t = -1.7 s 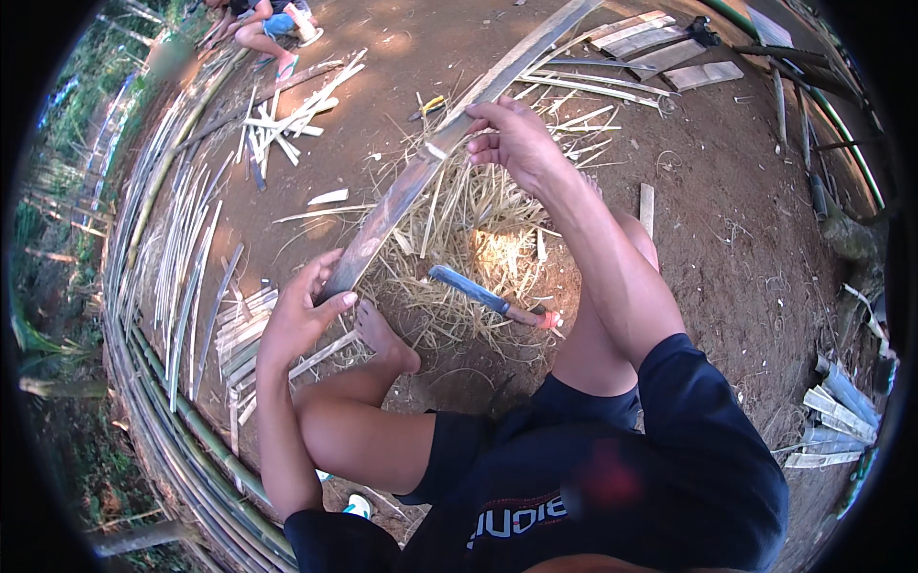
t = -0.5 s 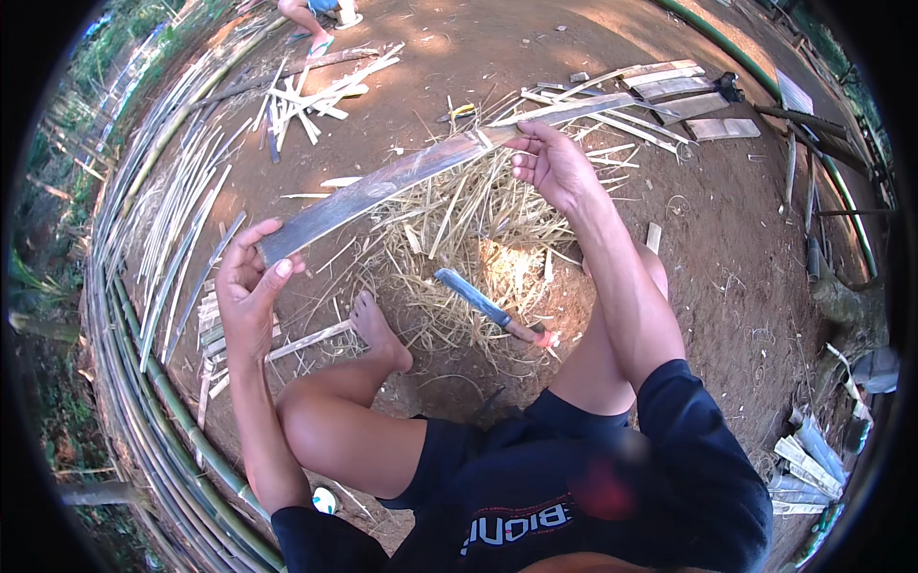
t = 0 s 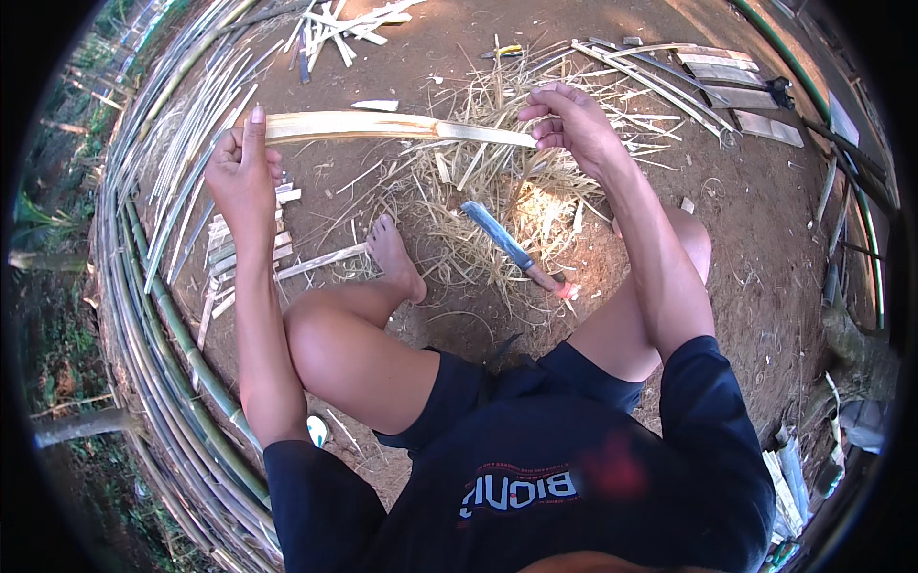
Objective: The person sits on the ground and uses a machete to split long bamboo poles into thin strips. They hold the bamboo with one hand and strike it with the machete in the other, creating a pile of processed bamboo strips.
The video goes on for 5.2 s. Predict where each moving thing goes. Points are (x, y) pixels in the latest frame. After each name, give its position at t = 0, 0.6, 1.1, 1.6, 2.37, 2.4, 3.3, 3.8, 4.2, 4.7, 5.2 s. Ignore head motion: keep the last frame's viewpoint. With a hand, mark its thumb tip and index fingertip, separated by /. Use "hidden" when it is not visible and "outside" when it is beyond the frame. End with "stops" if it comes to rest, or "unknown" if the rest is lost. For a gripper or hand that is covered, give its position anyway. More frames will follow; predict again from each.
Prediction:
flat bamboo strip: (427, 129) (360, 155) (350, 165) (347, 175) (400, 217) (401, 217) (409, 203) (406, 197) (401, 204) (401, 205) (402, 195)
machete with red handle: (514, 251) (511, 251) (507, 252) (498, 238) (365, 256) (388, 245) (431, 229) (411, 252) (429, 226) (392, 277) (434, 223)
left hand: (259, 112)/(265, 148) (159, 188)/(179, 209) (181, 181)/(199, 201) (212, 166)/(216, 167) (286, 263)/(276, 252) (287, 268)/(276, 257) (281, 272)/(268, 273) (278, 271)/(268, 278) (284, 267)/(268, 269) (276, 278)/(263, 275) (274, 263)/(264, 269)
right hand: (538, 92)/(531, 100) (526, 269)/(536, 259) (525, 286)/(533, 270) (509, 255)/(521, 277) (428, 290)/(434, 281) (435, 286)/(439, 278) (476, 269)/(478, 269) (468, 283)/(477, 278) (479, 277)/(481, 274) (471, 286)/(469, 283) (493, 257)/(494, 252)

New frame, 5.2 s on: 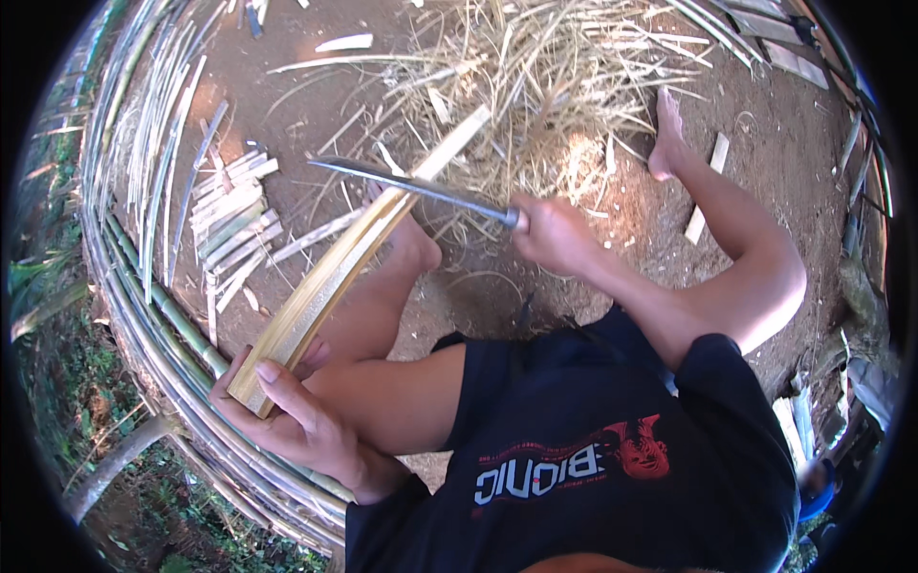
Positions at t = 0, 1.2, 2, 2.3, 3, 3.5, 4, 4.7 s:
flat bamboo strip: (399, 198) (401, 181) (374, 204) (368, 206) (397, 217) (389, 191) (381, 178) (348, 204)
machete with red handle: (442, 195) (499, 134) (527, 144) (507, 152) (401, 260) (461, 169) (500, 139) (529, 161)
left hand: (257, 360)/(248, 353) (250, 369)/(244, 359) (223, 376)/(209, 360) (239, 360)/(209, 330) (267, 341)/(229, 331) (245, 346)/(215, 326) (224, 341)/(203, 319) (195, 363)/(193, 345)
right hand: (522, 231)/(522, 224) (533, 165)/(534, 167) (549, 165)/(558, 169) (518, 191)/(529, 195) (485, 285)/(482, 277) (508, 215)/(506, 212) (530, 166)/(530, 166) (533, 189)/(540, 188)

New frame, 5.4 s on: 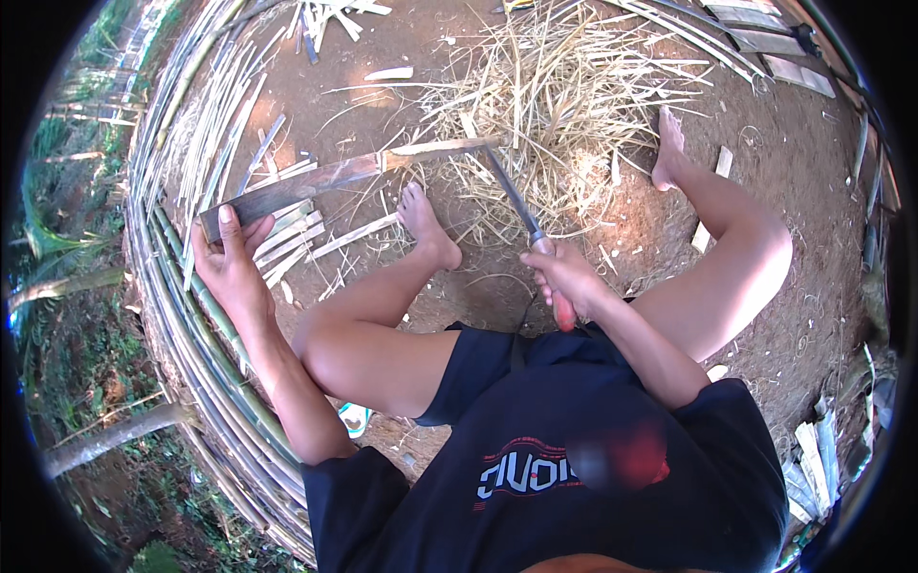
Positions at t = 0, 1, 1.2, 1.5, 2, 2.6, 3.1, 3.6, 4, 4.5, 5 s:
flat bamboo strip: (370, 163) (378, 179) (382, 182) (381, 180) (403, 203) (423, 188) (398, 191) (385, 212) (412, 241) (414, 232) (400, 232)
machete with red handle: (522, 212) (483, 175) (456, 197) (525, 171) (430, 233) (531, 184) (506, 179) (543, 186) (434, 274) (508, 216) (526, 203)
left hand: (225, 211)/(214, 208) (232, 243)/(231, 240) (229, 249)/(221, 239) (224, 249)/(219, 238) (268, 326)/(273, 293) (270, 324)/(277, 285) (246, 306)/(260, 268) (181, 302)/(221, 274) (218, 361)/(271, 349) (208, 344)/(268, 343) (196, 319)/(247, 325)
right hand: (523, 255)/(534, 263) (521, 211)/(522, 215) (516, 220)/(515, 219) (553, 197)/(554, 204) (495, 252)/(500, 250) (549, 224)/(549, 227) (551, 201)/(554, 207) (544, 220)/(554, 222) (498, 292)/(501, 282) (543, 245)/(544, 250) (550, 231)/(555, 240)

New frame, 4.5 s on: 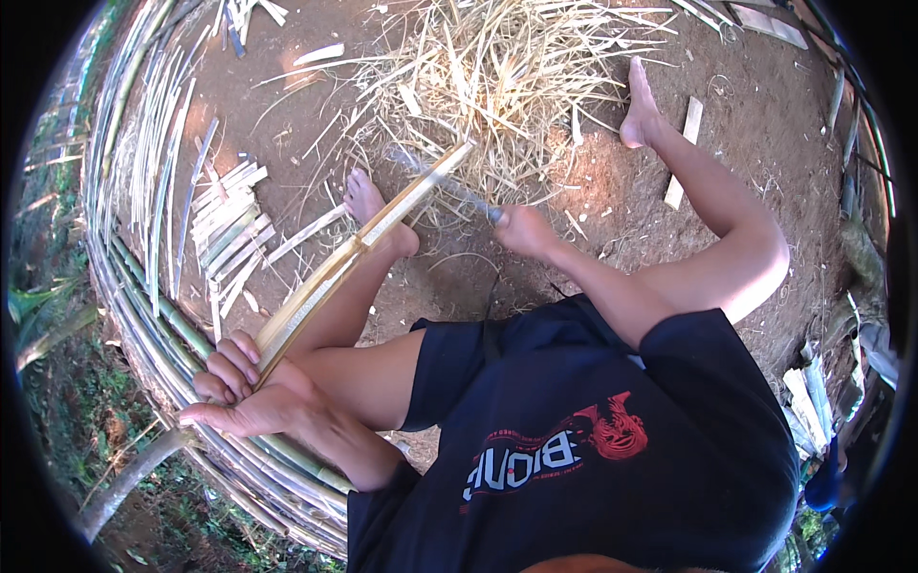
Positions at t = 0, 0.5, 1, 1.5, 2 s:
machete with red handle: (463, 192) (482, 174) (507, 175) (487, 172) (483, 183)
left hand: (175, 419)/(231, 401) (159, 390)/(208, 381) (174, 390)/(222, 391) (178, 396)/(228, 398) (170, 382)/(221, 388)
right hand: (504, 219)/(507, 223) (510, 202)/(517, 209) (525, 210)/(528, 209) (521, 208)/(522, 210) (525, 207)/(531, 209)

